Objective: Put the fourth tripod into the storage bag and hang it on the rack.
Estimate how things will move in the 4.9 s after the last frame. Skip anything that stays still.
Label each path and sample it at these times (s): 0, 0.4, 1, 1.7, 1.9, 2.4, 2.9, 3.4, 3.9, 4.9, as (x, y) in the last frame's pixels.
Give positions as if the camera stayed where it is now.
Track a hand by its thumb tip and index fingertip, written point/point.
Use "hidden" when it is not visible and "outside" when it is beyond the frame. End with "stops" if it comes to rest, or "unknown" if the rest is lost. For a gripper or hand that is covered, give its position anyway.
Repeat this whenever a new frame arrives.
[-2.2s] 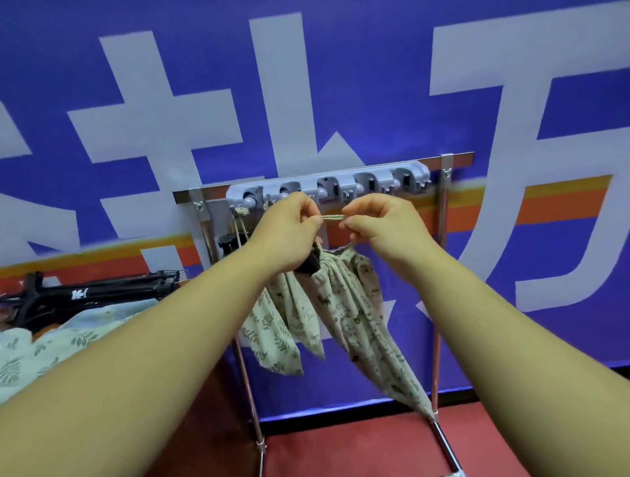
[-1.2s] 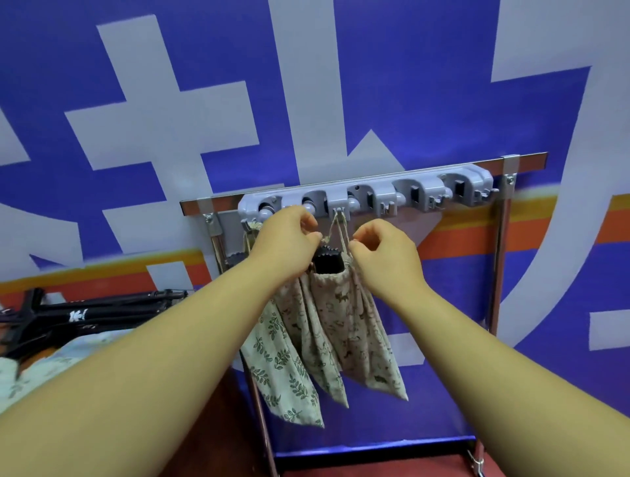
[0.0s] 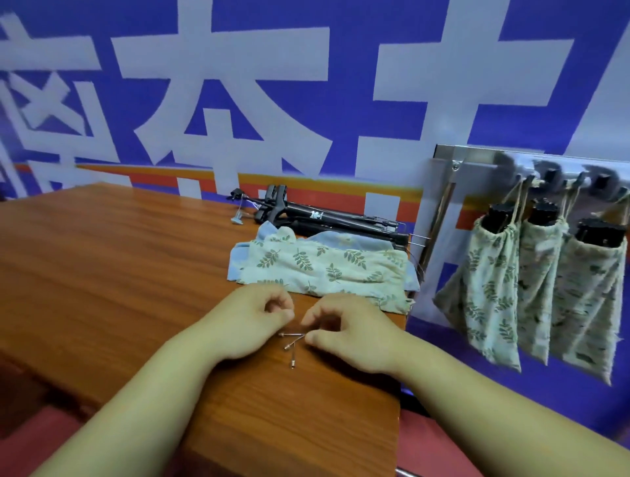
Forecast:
black T-handle pump (tripod): (327, 216) (327, 216) (327, 216) (327, 216) (327, 216) (328, 217) (328, 221) (330, 216) (363, 176) (556, 376)
small metal inflation needle: (290, 334) (290, 334) (314, 301) (310, 268) (309, 260) (307, 245) (309, 246) (307, 246) hidden hidden
left hand: (292, 313)/(292, 316) (283, 332)/(285, 331) (306, 297)/(307, 302) (320, 237)/(320, 233) (317, 240)/(318, 241) (315, 242)/(318, 246) (315, 243)/(317, 249) (314, 244)/(317, 250) (328, 221)/(324, 214) (575, 336)/(556, 301)
right hand: (307, 337)/(303, 326) (299, 340)/(293, 335) (318, 302)/(317, 307) (368, 207)/(354, 209) (338, 218)/(340, 206) (343, 213)/(345, 225) (336, 217)/(331, 216) (337, 210)/(331, 209) (381, 175)/(368, 171) (620, 284)/outside

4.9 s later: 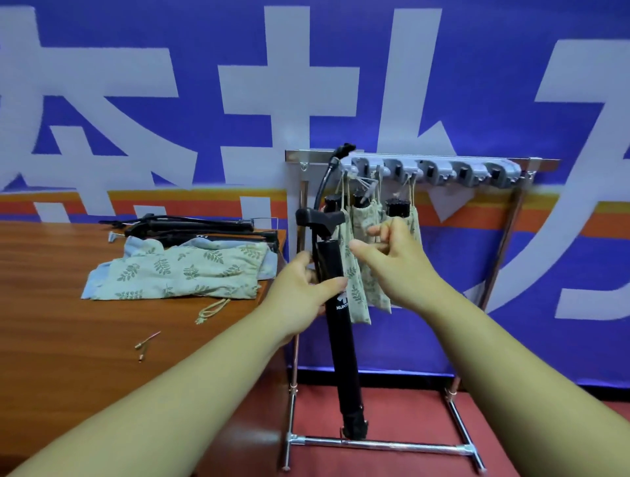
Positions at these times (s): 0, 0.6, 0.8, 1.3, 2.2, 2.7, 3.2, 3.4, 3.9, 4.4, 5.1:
black T-handle pump (tripod): (338, 313) (312, 319) (326, 332) (307, 337) (304, 303) (379, 280) (447, 347) (427, 359) (402, 368) (394, 364) (407, 388)
green leaf-print drawstring bag: (182, 271) (182, 271) (182, 271) (174, 264) (222, 183) (341, 188) (405, 313) (393, 324) (351, 351) (356, 341) (340, 334)
left hand: (344, 282)/(336, 260) (328, 306)/(327, 277) (273, 274)/(273, 265) (242, 271)/(240, 274) (209, 110)/(216, 112) (351, 137)/(354, 145) (389, 244)/(390, 243) (379, 258)/(381, 257) (346, 300)/(367, 277) (334, 328)/(351, 319) (337, 310)/(352, 302)
right hand: (349, 240)/(375, 242) (311, 242)/(330, 230) (316, 257)/(330, 246) (294, 276)/(304, 263) (301, 227)/(323, 216) (382, 200)/(411, 184) (433, 269)/(476, 257) (414, 289)/(450, 275) (385, 300)/(410, 280) (375, 303)/(393, 283) (385, 327)/(393, 309)

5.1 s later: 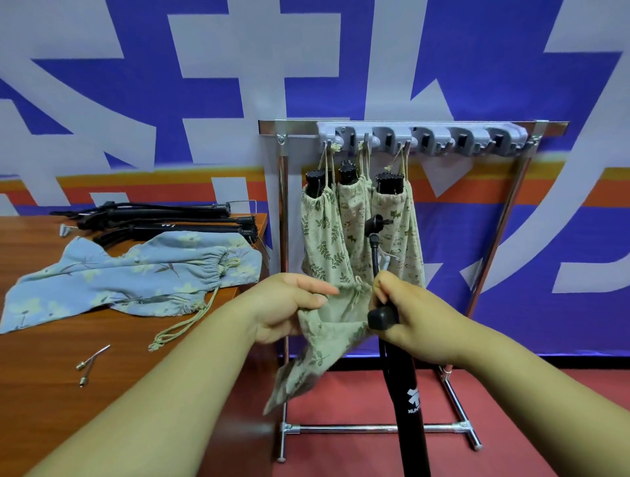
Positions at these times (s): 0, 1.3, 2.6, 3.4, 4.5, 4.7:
black T-handle pump (tripod): (407, 401) (344, 300) (413, 298) (468, 313) (487, 343) (482, 348)
green leaf-print drawstring bag: (325, 339) (310, 356) (287, 366) (302, 359) (305, 362) (300, 356)
left hand: (322, 306)/(339, 296) (328, 259)/(339, 260) (275, 313)/(296, 315) (284, 333)/(297, 309) (284, 335)/(295, 301) (286, 326)/(294, 289)
right hand: (379, 324)/(387, 304) (352, 301)/(379, 288) (411, 298)/(438, 296) (469, 313)/(500, 309) (486, 342)/(518, 331) (483, 346)/(509, 332)

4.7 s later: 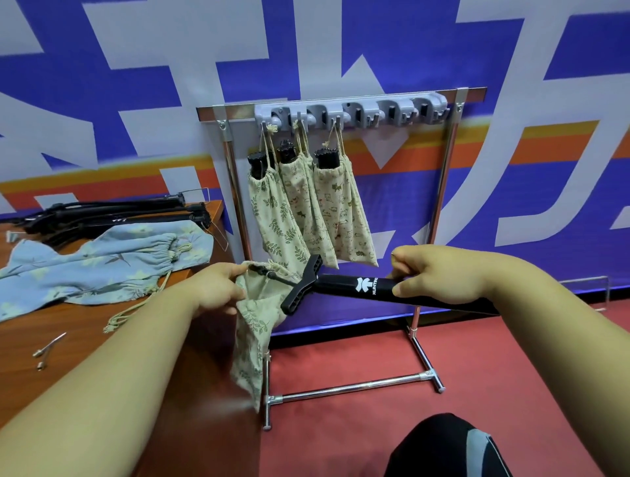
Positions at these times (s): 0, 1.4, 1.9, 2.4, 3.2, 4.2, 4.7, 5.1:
black T-handle pump (tripod): (396, 290) (337, 295) (339, 275) (326, 230) (289, 231) (282, 234) (291, 254) (285, 253)
green leaf-print drawstring bag: (258, 325) (281, 342) (298, 340) (293, 326) (319, 329) (328, 322) (314, 333) (300, 335)
left hand: (241, 299)/(248, 266) (297, 303)/(309, 271) (327, 308)/(332, 282) (311, 275)/(321, 256) (296, 267)/(303, 249) (294, 267)/(299, 253) (292, 265)/(297, 255) (288, 259)/(290, 257)
right hand: (397, 288)/(415, 274) (331, 305)/(330, 272) (329, 294)/(319, 258) (313, 277)/(336, 265) (328, 272)/(312, 262) (352, 265)/(349, 250) (350, 258)/(345, 247) (360, 244)/(356, 236)

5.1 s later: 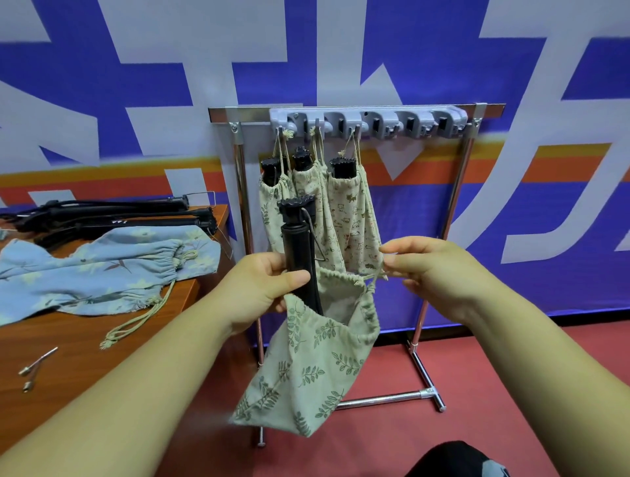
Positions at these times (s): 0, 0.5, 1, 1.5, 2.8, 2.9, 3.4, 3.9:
black T-handle pump (tripod): (302, 268) (300, 278) (302, 273) (300, 272) (299, 255) (301, 256) (294, 249) (293, 252)
green leaf-print drawstring bag: (317, 359) (311, 386) (317, 385) (320, 380) (345, 371) (351, 373) (320, 389) (318, 387)
left hand: (305, 275)/(308, 272) (310, 265)/(306, 285) (309, 263)/(311, 269) (313, 263)/(309, 271) (323, 279)/(316, 260) (328, 294)/(318, 264) (314, 286)/(308, 250) (312, 291)/(309, 249)
right hand: (384, 263)/(381, 254) (364, 264)/(365, 253) (366, 278)/(370, 263) (364, 297)/(361, 276) (341, 297)/(348, 277) (342, 290)/(350, 272) (366, 324)/(357, 290) (335, 337)/(328, 290)

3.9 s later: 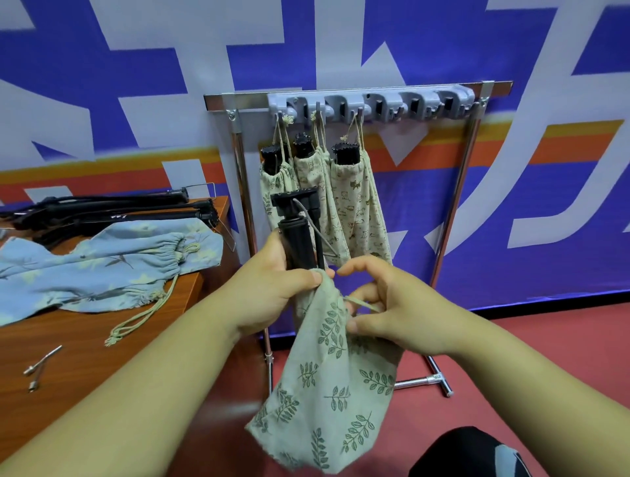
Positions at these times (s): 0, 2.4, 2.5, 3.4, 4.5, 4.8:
black T-handle pump (tripod): (299, 241) hidden (289, 247) (319, 235) (333, 304) (342, 304)
green leaf-print drawstring bag: (330, 379) (354, 355) (347, 360) (364, 360) (336, 377) (337, 372)
right hand: (346, 328)/(337, 279) (371, 263)/(391, 245) (372, 267)/(392, 248) (367, 259)/(381, 243) (364, 253)/(376, 231) (355, 286)/(339, 234)

